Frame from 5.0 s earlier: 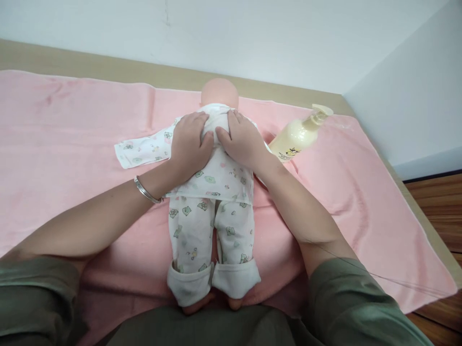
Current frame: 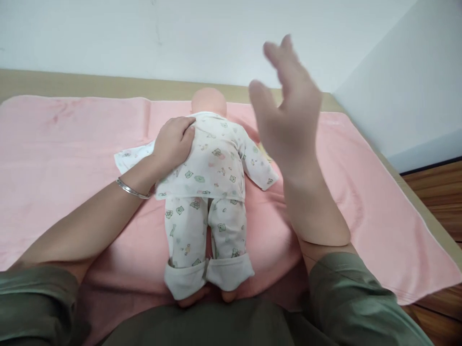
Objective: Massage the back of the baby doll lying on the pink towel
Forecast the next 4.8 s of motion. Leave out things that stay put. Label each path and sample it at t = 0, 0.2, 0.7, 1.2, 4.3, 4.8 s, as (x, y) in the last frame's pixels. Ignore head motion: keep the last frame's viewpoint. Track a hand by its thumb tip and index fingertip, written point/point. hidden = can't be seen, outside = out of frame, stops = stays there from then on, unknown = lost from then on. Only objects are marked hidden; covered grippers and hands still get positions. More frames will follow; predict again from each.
left hand: (193, 126)/(200, 124) (187, 117)/(194, 115) (251, 46)/(291, 80) (262, 85)/(273, 105) unknown
right hand: (258, 91)/(260, 46) (334, 45)/outside (281, 66)/(291, 55) (270, 93)/(267, 109) unknown

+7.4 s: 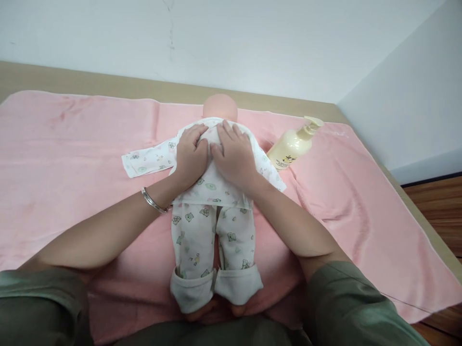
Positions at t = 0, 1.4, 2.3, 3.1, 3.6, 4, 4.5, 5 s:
right hand: (214, 145)/(216, 126) (214, 153)/(224, 128) (222, 144)/(226, 132) (228, 132)/(226, 135) (222, 137)/(224, 132) (220, 144)/(224, 136) (221, 135)/(226, 129) (223, 135)/(225, 127)

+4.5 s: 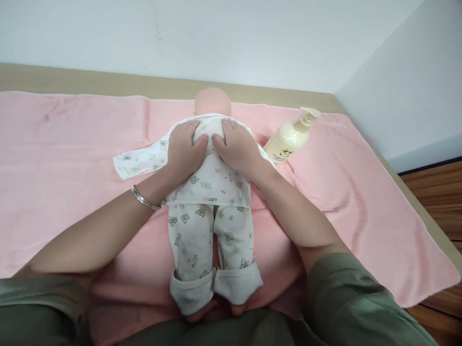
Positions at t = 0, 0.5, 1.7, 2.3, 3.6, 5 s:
left hand: (203, 135)/(204, 123) (204, 135)/(204, 122) (203, 137)/(205, 126) (205, 138)/(209, 134) (205, 138)/(207, 126) unknown
right hand: (215, 131)/(220, 124) (216, 131)/(219, 123) (216, 131)/(220, 133) (214, 130)/(219, 135) (215, 136)/(222, 131) (214, 134)/(209, 110)

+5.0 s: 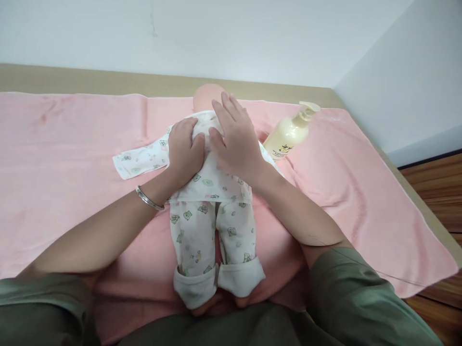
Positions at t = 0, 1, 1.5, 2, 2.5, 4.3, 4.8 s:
right hand: (213, 131)/(208, 107) (209, 136)/(203, 122) (207, 127)/(200, 108) unknown

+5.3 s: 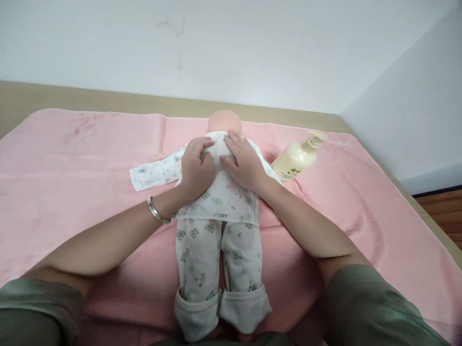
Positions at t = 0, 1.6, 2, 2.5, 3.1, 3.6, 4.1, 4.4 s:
left hand: (207, 154)/(214, 145) (215, 157)/(222, 151) (215, 157)/(220, 147) (214, 156)/(220, 147) (212, 156)/(215, 140) (214, 155)/(217, 146) (211, 156)/(216, 141) (212, 156)/(219, 148)
right hand: (220, 156)/(219, 136) (226, 150)/(224, 150) (226, 152)/(225, 152) (225, 157)/(226, 154) (224, 156)/(227, 155) (225, 153)/(228, 140) (222, 162)/(222, 154) (225, 151)/(231, 140)

